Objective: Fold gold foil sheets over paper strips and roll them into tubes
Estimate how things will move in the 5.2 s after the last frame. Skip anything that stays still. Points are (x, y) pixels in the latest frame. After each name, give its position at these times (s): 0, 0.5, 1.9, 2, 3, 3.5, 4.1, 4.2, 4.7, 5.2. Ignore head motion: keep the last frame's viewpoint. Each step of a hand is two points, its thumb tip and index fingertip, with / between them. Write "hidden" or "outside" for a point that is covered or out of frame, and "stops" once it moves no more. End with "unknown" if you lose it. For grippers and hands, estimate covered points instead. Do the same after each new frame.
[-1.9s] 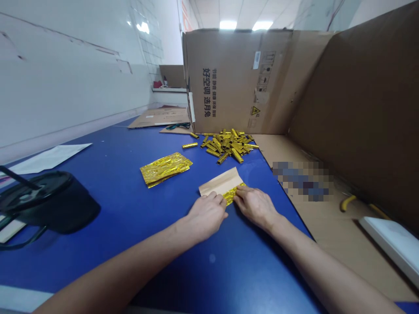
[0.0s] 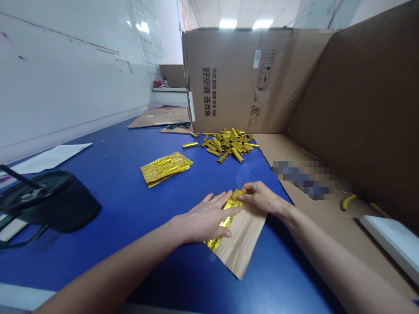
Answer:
gold foil sheet with tan paper backing: (236, 229) (230, 200) (227, 199) (227, 199) (228, 208) (230, 199) stops
left hand: (228, 236)/(242, 207) (220, 195)/(219, 192) (215, 182)/(209, 189) (214, 182)/(209, 188) (215, 184)/(216, 190) (216, 192)/(221, 185) (226, 219)/(226, 202) (225, 214)/(226, 202) (216, 193)/(218, 195) (214, 202)/(227, 192)
right hand: (238, 197)/(243, 199) (244, 180)/(245, 182) (241, 183)/(245, 192) (242, 182)/(247, 191) (235, 193)/(236, 202) (244, 190)/(246, 197) (239, 198)/(240, 193) (239, 210)/(236, 205) (241, 194)/(247, 202) (241, 201)/(237, 196)

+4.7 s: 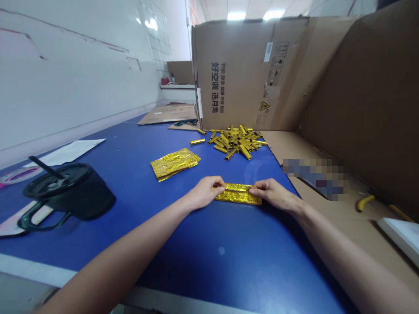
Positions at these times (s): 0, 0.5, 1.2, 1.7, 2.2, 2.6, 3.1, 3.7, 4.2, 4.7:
gold foil sheet with tan paper backing: (238, 194) (236, 195) (235, 200) (236, 203) (235, 203) (237, 203) (237, 203) (238, 205) (236, 205) (233, 204)
left hand: (224, 189)/(226, 191) (222, 197)/(235, 188) (230, 204)/(236, 196) (232, 209)/(235, 205) (230, 204)/(231, 206) (232, 207)/(232, 206) (232, 208)/(233, 204) (236, 210)/(239, 204) (233, 210)/(236, 202) (227, 211)/(238, 197)
right hand: (249, 191)/(255, 199) (249, 198)/(244, 192) (248, 191)/(244, 185) (246, 190)/(240, 186) (244, 204)/(242, 202) (244, 217)/(238, 210) (245, 221)/(239, 209) (241, 205)/(234, 195) (239, 205)/(234, 189) (239, 203)/(236, 184)

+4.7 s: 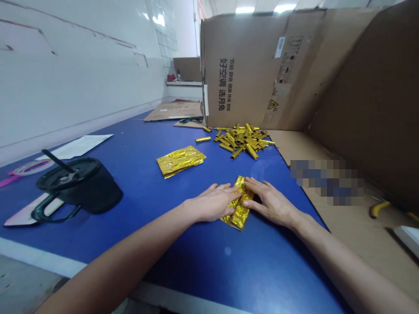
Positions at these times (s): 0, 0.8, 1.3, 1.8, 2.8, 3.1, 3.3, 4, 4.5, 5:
left hand: (233, 211)/(244, 197) (243, 211)/(241, 187) stops

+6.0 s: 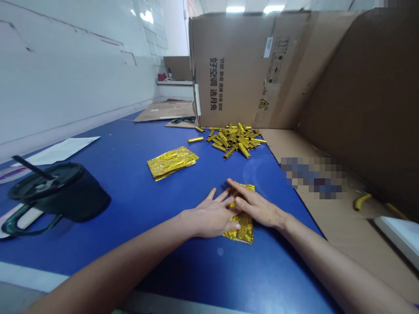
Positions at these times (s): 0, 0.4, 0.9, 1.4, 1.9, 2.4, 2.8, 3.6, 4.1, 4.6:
gold foil sheet with tan paper backing: (240, 215) (240, 218) (241, 215) (240, 215) (239, 215) (240, 216) (242, 224) (241, 216) (241, 221) (241, 220)
left hand: (240, 227)/(251, 207) (239, 227)/(248, 207) (251, 272)/(246, 227) unknown

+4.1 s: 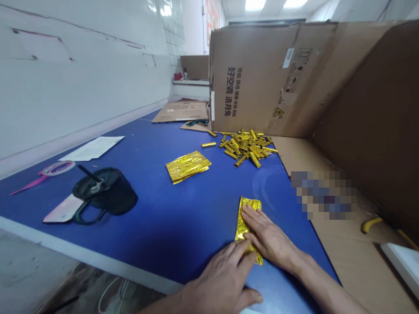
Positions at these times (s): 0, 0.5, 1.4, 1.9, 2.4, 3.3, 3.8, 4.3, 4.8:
gold foil sheet with tan paper backing: (248, 229) (249, 229) (249, 229) (250, 229) (249, 228) (249, 228) (247, 218) stops
left hand: (263, 306)/(259, 256) (243, 254)/(251, 241) (247, 250)/(248, 233) (246, 249)/(252, 228) (246, 250)/(253, 228) (259, 299)/(259, 245) (241, 235)/(237, 227) (237, 224)/(242, 216) (256, 258)/(247, 213)
right hand: (248, 234)/(240, 213) (248, 234)/(239, 214) (247, 238)/(240, 210) (252, 241)/(249, 210) (251, 241)/(247, 212) (246, 231)/(240, 211) (256, 219)/(253, 219) (257, 221)/(250, 214) (250, 229)/(251, 210)

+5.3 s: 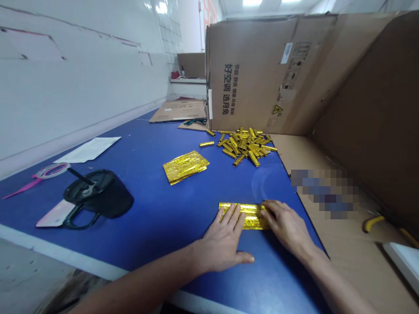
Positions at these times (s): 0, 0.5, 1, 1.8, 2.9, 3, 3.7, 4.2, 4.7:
gold foil sheet with tan paper backing: (246, 216) (246, 216) (246, 216) (247, 217) (249, 218) (248, 218) (249, 216) (252, 225) (250, 225)
left hand: (255, 261)/(247, 216) (256, 260)/(246, 215) (257, 261)/(246, 214) (255, 259)/(246, 212) (253, 269)/(248, 227) (253, 269)/(250, 227) (255, 269)/(251, 230) (242, 241)/(247, 243) (238, 238)/(253, 230)
right hand: (264, 211)/(260, 206) (254, 215)/(249, 214) (254, 214)/(249, 213) (236, 242)/(238, 210) (262, 214)/(262, 197) (262, 215)/(261, 199) (243, 236)/(242, 211) (252, 230)/(244, 210) (250, 229)/(244, 211)

